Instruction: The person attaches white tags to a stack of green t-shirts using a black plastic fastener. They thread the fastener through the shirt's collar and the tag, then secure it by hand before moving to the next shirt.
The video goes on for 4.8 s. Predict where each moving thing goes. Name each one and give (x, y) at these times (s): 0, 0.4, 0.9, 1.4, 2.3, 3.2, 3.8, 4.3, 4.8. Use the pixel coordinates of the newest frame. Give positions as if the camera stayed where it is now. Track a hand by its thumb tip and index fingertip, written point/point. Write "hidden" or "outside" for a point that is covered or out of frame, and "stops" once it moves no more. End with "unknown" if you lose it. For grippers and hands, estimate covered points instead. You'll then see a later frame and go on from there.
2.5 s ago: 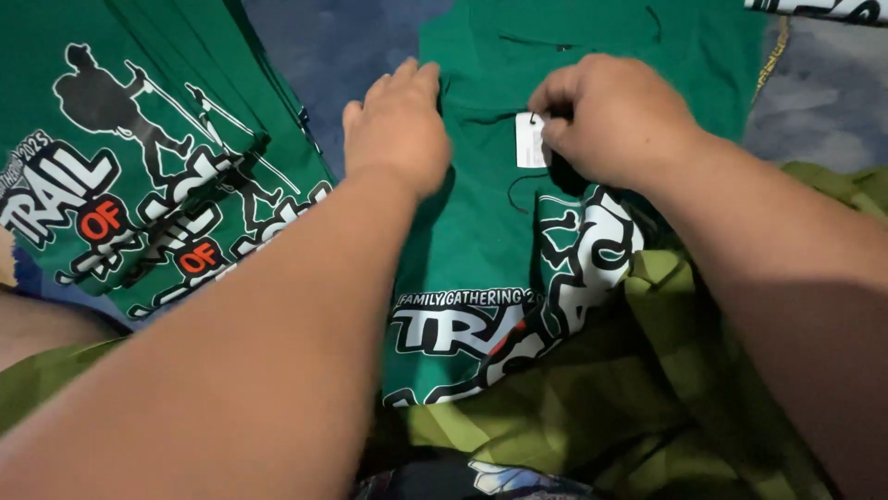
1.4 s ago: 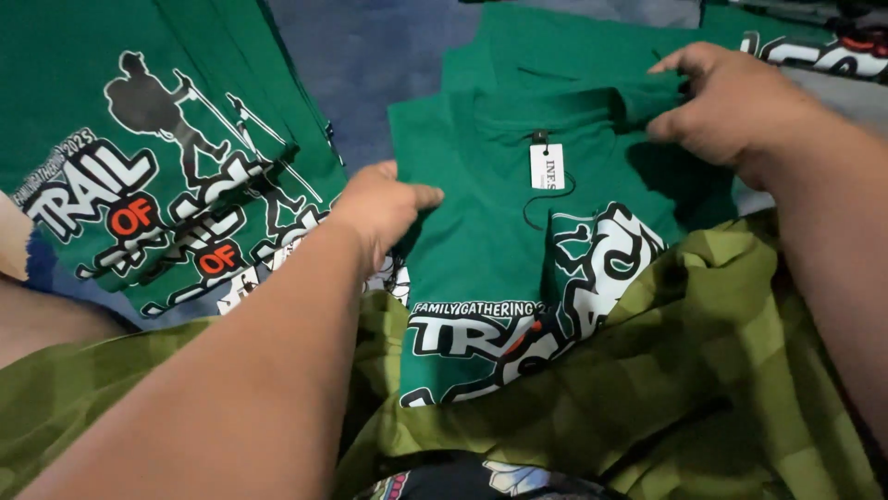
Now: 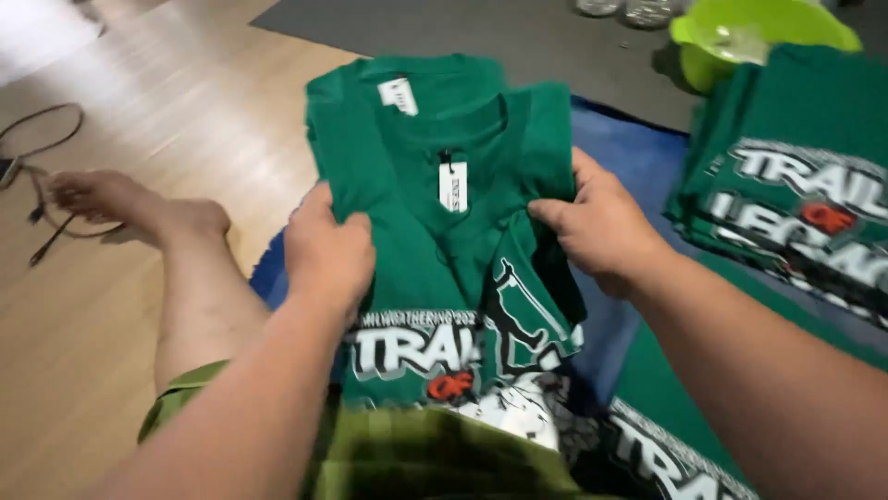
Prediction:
green printed t-shirt: (451, 250) (410, 174) (414, 181) (401, 201) stops
white hang tag with black fastener: (454, 186) (388, 121) stops
green printed t-shirt: (708, 403) (708, 403) (708, 403) (708, 403) (816, 405) (823, 488) stops
white hang tag with black fastener: hidden hidden hidden hidden hidden (580, 422) (618, 438) (764, 466) (876, 463)
left hand: (360, 225)/(360, 211) (389, 175)/(372, 114) (391, 184)/(378, 117) (510, 323)/(495, 248) (568, 423)/(575, 375) (577, 391)/(566, 403) (645, 327)/(639, 332) (676, 401)/(687, 406) (729, 439)/(724, 455)
right hand: (518, 214)/(514, 169) (429, 170)/(428, 101) (438, 178)/(428, 103) (622, 381)/(615, 301) outside/(743, 480) outside outside/(687, 443) (811, 463)/(801, 443) outside

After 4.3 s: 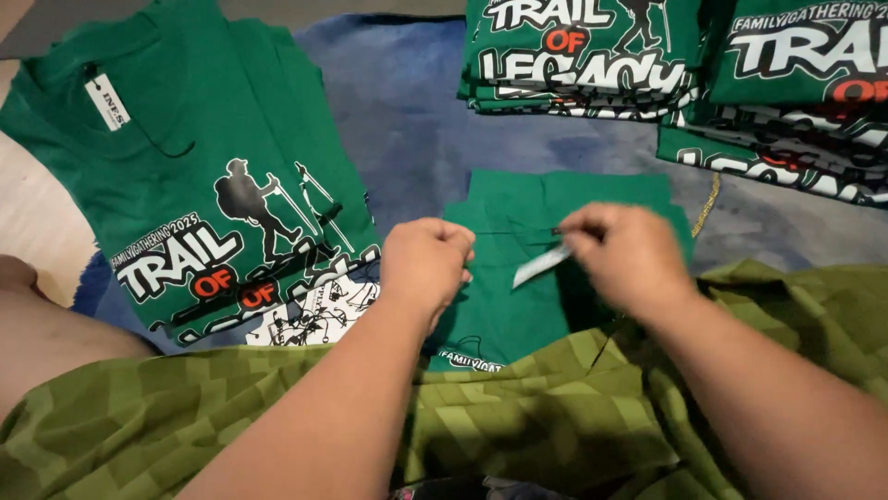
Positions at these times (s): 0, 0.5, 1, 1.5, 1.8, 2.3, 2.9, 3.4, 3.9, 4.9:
green printed t-shirt: (555, 264) (555, 264) (555, 264) (559, 249) (557, 252) (557, 248) (567, 227) (568, 233) (535, 222) (535, 230)
white hang tag with black fastener: (541, 264) (607, 224) (618, 215) (626, 165) (678, 153) (689, 160) (691, 164) (693, 166) (697, 168) (679, 209)
left hand: (462, 244)/(473, 245) (505, 255)/(508, 269) (523, 247)/(524, 260) (449, 229)/(431, 228) (465, 230)/(439, 224) (481, 235)/(479, 229) (475, 184)/(450, 147) (478, 214)/(467, 219) (448, 224)/(415, 213) (470, 327)/(464, 326)
right hand: (575, 246)/(568, 235) (683, 221)/(680, 182) (562, 247)/(551, 245) (644, 215)/(644, 179) (711, 195)/(728, 181) (642, 234)/(670, 205) (668, 175)/(685, 133) (651, 215)/(688, 223) (646, 217)/(659, 210) (632, 269)/(668, 236)

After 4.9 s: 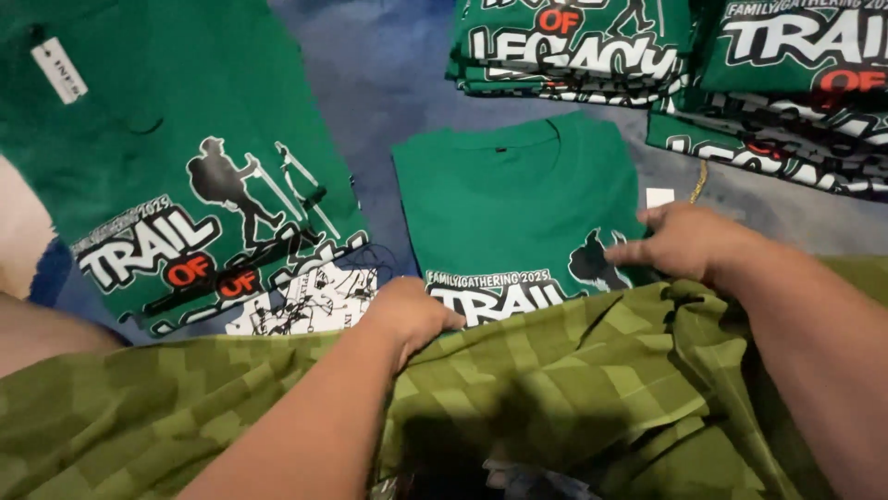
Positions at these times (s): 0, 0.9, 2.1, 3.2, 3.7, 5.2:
green printed t-shirt: (520, 222) (517, 219) (521, 255) stops
white hang tag with black fastener: (660, 201) hidden (651, 171) (648, 188) (646, 185) (656, 181)
left hand: (455, 321)/(450, 321) (406, 274)/(404, 276) (516, 187)/(522, 193) (500, 164)/(495, 172) (501, 161)/(496, 168) (503, 157)/(501, 164)
right hand: (615, 261)/(650, 228) (624, 235)/(623, 239) (535, 184)/(520, 184) (529, 162)/(527, 160) (522, 161)/(522, 157) (523, 154)/(519, 155)

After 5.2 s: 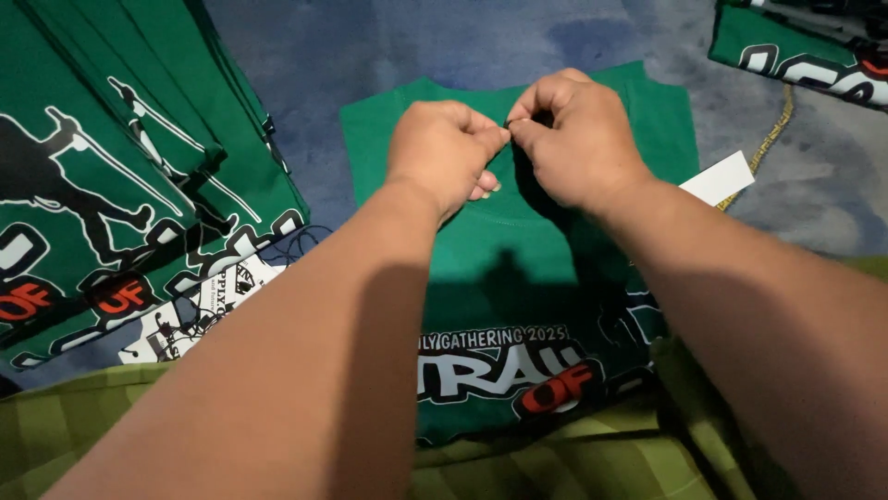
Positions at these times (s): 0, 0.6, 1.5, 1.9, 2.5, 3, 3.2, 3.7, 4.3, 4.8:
white hang tag with black fastener: (715, 181) (716, 181) (715, 180) (718, 180) (720, 182) (728, 181) (748, 180) (547, 192) (554, 203) (529, 216)
left hand: (499, 138)/(496, 146) (488, 143)/(496, 144) (483, 135)/(494, 142) (484, 138)/(497, 141) (481, 125)/(497, 138) (483, 114)/(491, 131) (455, 99)/(474, 109) (376, 215)/(386, 223) (452, 273)/(434, 252) (530, 280)/(530, 266)
right hand: (527, 129)/(521, 131) (526, 124)/(528, 133) (522, 122)/(521, 128) (515, 125)/(517, 134) (526, 123)/(524, 128) (523, 124)/(520, 127) (537, 134)/(521, 115) (578, 215)/(586, 169) (588, 193)/(583, 187) (547, 237)/(540, 232)

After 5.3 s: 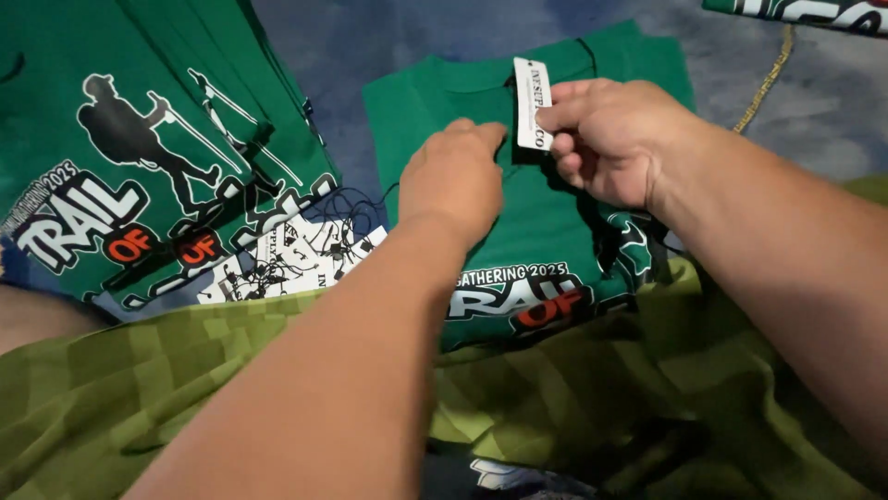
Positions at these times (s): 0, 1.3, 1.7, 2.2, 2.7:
green printed t-shirt: (527, 194) (527, 194) (537, 203) (532, 206) (483, 142)
white hang tag with black fastener: (533, 104) (520, 123) (527, 114) (523, 120) (439, 17)
left hand: (479, 173)/(496, 147) (474, 168)/(449, 112) (411, 170)/(358, 130) (439, 175)/(428, 173) (334, 80)/(343, 105)
right hand: (548, 117)/(543, 96) (546, 138)/(527, 99) (675, 108)/(693, 53) (622, 160)/(625, 136) (536, 56)/(542, 30)

